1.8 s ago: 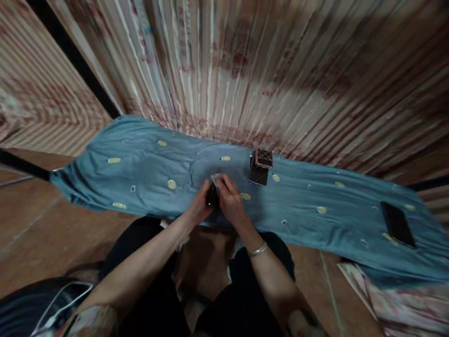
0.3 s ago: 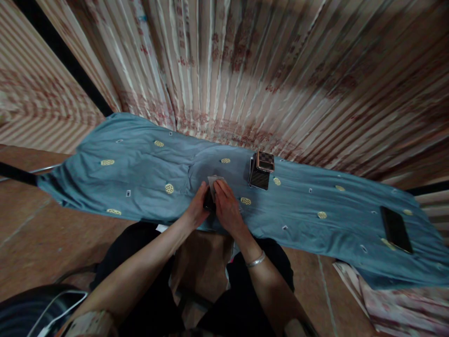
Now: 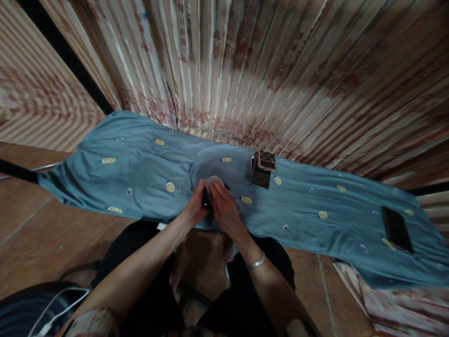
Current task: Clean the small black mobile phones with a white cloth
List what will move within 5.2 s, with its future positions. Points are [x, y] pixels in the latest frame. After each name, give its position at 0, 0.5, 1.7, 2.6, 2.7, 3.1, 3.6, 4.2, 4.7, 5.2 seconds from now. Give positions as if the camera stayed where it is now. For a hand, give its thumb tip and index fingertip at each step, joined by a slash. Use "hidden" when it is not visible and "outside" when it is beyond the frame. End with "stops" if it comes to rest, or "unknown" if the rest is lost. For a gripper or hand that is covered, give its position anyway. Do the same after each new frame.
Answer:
small black mobile phone: [207, 198] [207, 197] [210, 182] [208, 196] [208, 196] [208, 191] [208, 193] [205, 188] [205, 186] [203, 183]
left hand: [203, 180]/[217, 177] [203, 178]/[216, 175] [197, 175]/[209, 180] [205, 176]/[219, 176] [205, 177]/[220, 176] [200, 177]/[218, 175] [201, 178]/[219, 176] [199, 173]/[215, 173] [194, 173]/[211, 173] [193, 170]/[209, 170]
right hand: [214, 199]/[206, 183] [213, 199]/[205, 185] [205, 203]/[197, 190] [216, 195]/[209, 179] [217, 194]/[211, 178] [220, 193]/[214, 178] [219, 193]/[213, 178] [217, 197]/[210, 183] [214, 200]/[206, 185] [211, 203]/[204, 187]

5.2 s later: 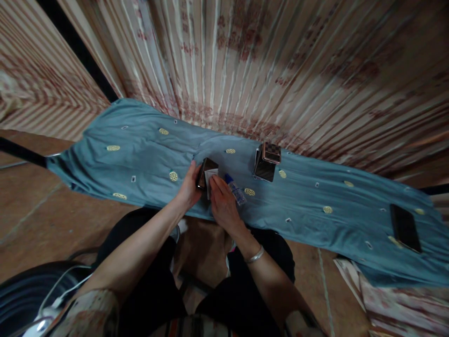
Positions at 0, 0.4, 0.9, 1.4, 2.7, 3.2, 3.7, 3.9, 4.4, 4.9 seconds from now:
small black mobile phone: [206, 173] [207, 174] [206, 172] hidden [206, 186] [209, 186] [209, 186] [209, 186] [209, 180] [209, 179]
right hand: [213, 193]/[206, 177] [214, 191]/[207, 176] [212, 191]/[206, 180] [206, 190]/[202, 179] [211, 188]/[204, 174] [215, 184]/[211, 170] [219, 184]/[214, 170] [218, 184]/[212, 169] [220, 185]/[215, 171] [219, 185]/[215, 171]

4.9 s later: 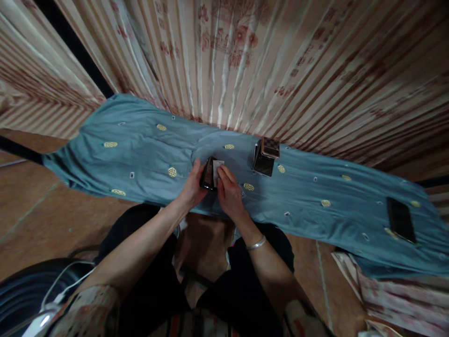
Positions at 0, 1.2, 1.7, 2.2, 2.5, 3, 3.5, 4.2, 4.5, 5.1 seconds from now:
small black mobile phone: [208, 174] [204, 165] [207, 168] [212, 168] [213, 168] [216, 169] [212, 183] [211, 171] stops
white cloth: [217, 169] [207, 180] [210, 178] [206, 178] [206, 179] [209, 175] [217, 169] [213, 174] [217, 169] [220, 167]
left hand: [199, 158]/[218, 159] [188, 151]/[209, 153] [194, 153]/[214, 159] [198, 160]/[220, 161] [198, 161]/[220, 165] [201, 161]/[222, 165] [205, 163]/[227, 162] [197, 157]/[219, 156] stops
right hand: [218, 181]/[214, 167] [210, 193]/[204, 176] [213, 185]/[208, 177] [209, 184]/[203, 178] [211, 184]/[205, 175] [213, 185]/[203, 174] [223, 177]/[216, 163] [218, 183]/[210, 171] [222, 179]/[217, 165] [224, 172]/[220, 161]

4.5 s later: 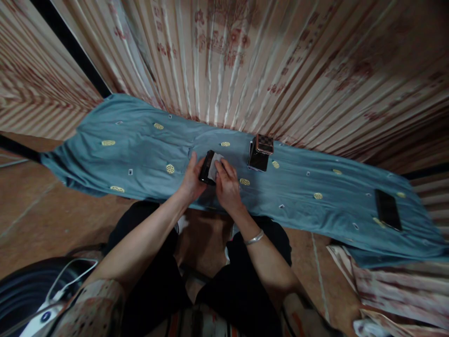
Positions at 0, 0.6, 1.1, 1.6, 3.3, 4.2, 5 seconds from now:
small black mobile phone: [208, 168] [209, 168] [197, 158] [196, 159] [202, 177] [195, 167] [193, 159]
white cloth: [214, 165] [216, 163] [202, 171] [201, 173] [206, 157] [202, 165] [201, 173]
left hand: [195, 151]/[216, 152] [195, 151]/[215, 152] [178, 143]/[200, 146] [177, 144]/[200, 148] [195, 153]/[210, 152] [183, 148]/[202, 153] [182, 147]/[197, 150]
right hand: [219, 175]/[213, 162] [220, 168]/[216, 157] [206, 176]/[200, 164] [203, 176]/[198, 168] [211, 169]/[204, 153] [207, 175]/[199, 160] [205, 179]/[199, 165]

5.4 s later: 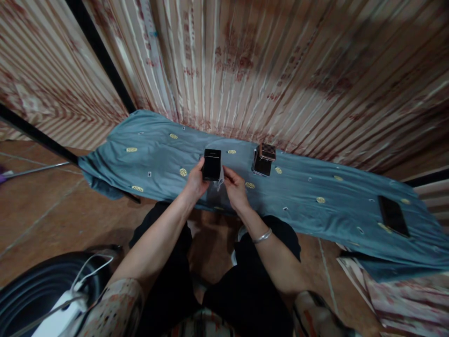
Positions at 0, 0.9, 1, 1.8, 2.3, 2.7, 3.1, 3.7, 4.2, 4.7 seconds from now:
small black mobile phone: [212, 165] [214, 166] [214, 167] [220, 172] [220, 175] [216, 173] [213, 172] [212, 177] stops
white cloth: [221, 178] [223, 175] [224, 176] [225, 171] [224, 162] [221, 164] [220, 163] [216, 166] stops
left hand: [205, 156]/[208, 158] [211, 158]/[212, 158] [211, 161]/[213, 158] [228, 167]/[223, 165] [223, 167]/[224, 170] [216, 162]/[218, 165] [212, 162]/[215, 163] [210, 164]/[216, 164] [210, 164]/[214, 165] [211, 166]/[216, 168]
right hand: [219, 175]/[217, 166] [220, 173]/[220, 167] [220, 173]/[220, 167] [225, 171]/[222, 160] [224, 171]/[221, 156] [221, 175]/[219, 157] [220, 174]/[217, 158] [217, 178]/[211, 160] [216, 176]/[212, 159] [217, 178]/[215, 162]

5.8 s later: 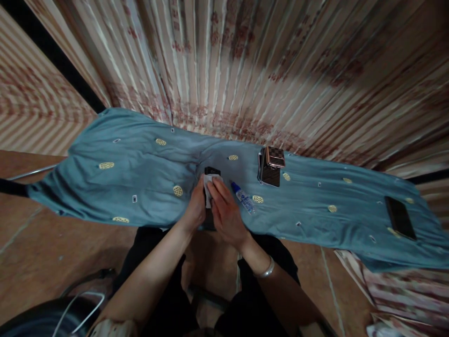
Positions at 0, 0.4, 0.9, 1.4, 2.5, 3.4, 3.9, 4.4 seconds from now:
small black mobile phone: [211, 182] [212, 179] [207, 183] [211, 182] [207, 182] [215, 185] [220, 189] [208, 180]
white cloth: [208, 186] [209, 187] [211, 188] [207, 190] [214, 185] [225, 191] [231, 188] [218, 197]
left hand: [203, 175]/[210, 177] [203, 176]/[210, 176] [200, 177]/[211, 175] [205, 179]/[211, 180] [199, 174]/[209, 174] [208, 174]/[220, 173] [213, 179]/[223, 179] [198, 170]/[213, 168]
right hand: [212, 203]/[206, 180] [212, 203]/[207, 181] [214, 202]/[210, 183] [211, 203]/[206, 184] [219, 200]/[215, 182] [226, 195]/[223, 177] [233, 189]/[228, 176] [221, 200]/[214, 185]

